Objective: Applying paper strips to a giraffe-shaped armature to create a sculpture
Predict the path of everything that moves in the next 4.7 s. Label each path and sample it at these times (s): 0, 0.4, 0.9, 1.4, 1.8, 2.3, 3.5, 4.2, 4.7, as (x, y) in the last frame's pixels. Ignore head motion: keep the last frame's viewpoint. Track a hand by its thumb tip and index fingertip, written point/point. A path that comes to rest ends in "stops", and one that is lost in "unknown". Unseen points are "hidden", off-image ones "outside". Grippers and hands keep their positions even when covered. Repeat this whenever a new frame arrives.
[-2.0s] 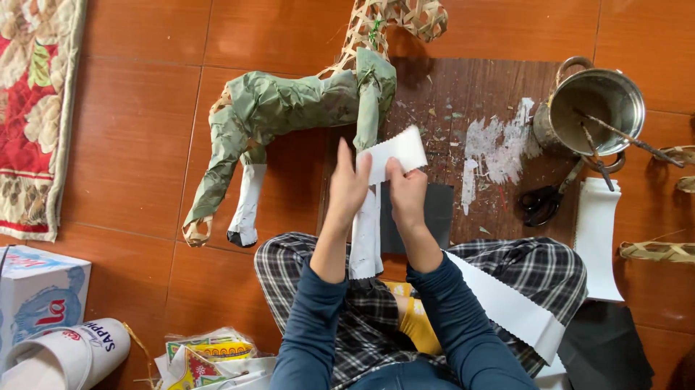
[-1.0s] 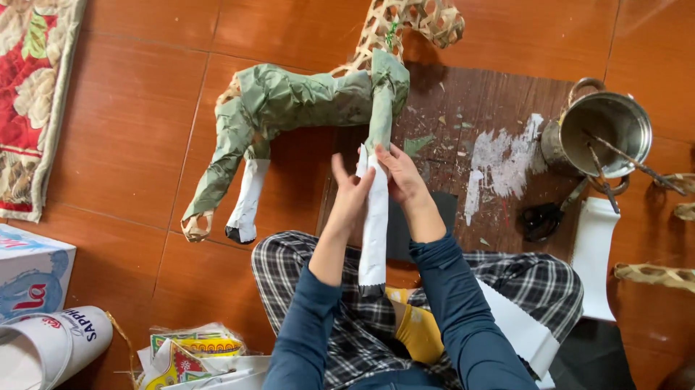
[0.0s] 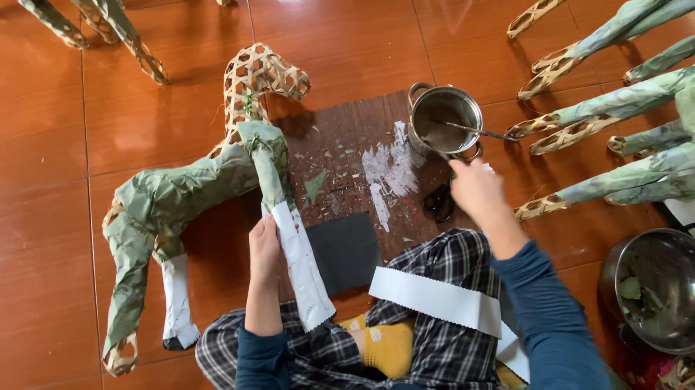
giraffe armature covered in green paper: (208, 181) (218, 180) (227, 185) (230, 183) (231, 183) (224, 182) (223, 182) (217, 185) (293, 125)
white serrated paper strip: (279, 217) (283, 217) (285, 224) (287, 225) (286, 226) (286, 222) (284, 217) (290, 223) (372, 129)
thin wooden glue stick: (443, 153) (430, 167) (367, 162) (304, 225) (303, 230) (480, 131) stops
left hand: (269, 214)/(281, 220) (265, 217)/(284, 214) (251, 231)/(282, 204) (252, 234)/(280, 206) (249, 237)/(279, 208) (252, 234)/(281, 207) (255, 204)/(269, 188) (108, 385)/(120, 363) (283, 258)/(245, 252)
right hand: (460, 179)/(452, 167) (429, 188)/(423, 184) (402, 193)/(398, 179) (347, 238)/(332, 232) (340, 248)/(331, 240) (504, 161)/(507, 157) (267, 183)/(276, 161) (339, 292)/(326, 267) (471, 187)/(455, 175)

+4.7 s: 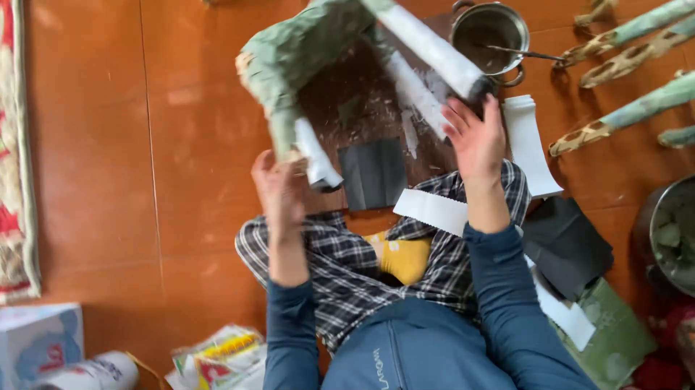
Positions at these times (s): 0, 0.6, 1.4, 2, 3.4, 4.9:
giraffe armature covered in green paper: (320, 32) (312, 40) (312, 40) (312, 40) (322, 49) (314, 52)
white serrated paper strip: (400, 21) (384, 34) stops
black paper square: (372, 173) (374, 171) (359, 163) (326, 194) (324, 178) (348, 171)
left hand: (303, 159)/(267, 152) (315, 198)/(316, 189) (346, 202)/(337, 183) (326, 203)/(331, 204) (343, 193)/(335, 183) (330, 157)/(323, 147)
right hand: (497, 95)/(482, 89) (390, 176)/(400, 174) (350, 210)/(351, 201) (345, 207)/(337, 196) (331, 177)/(335, 173) (342, 173)/(346, 148)

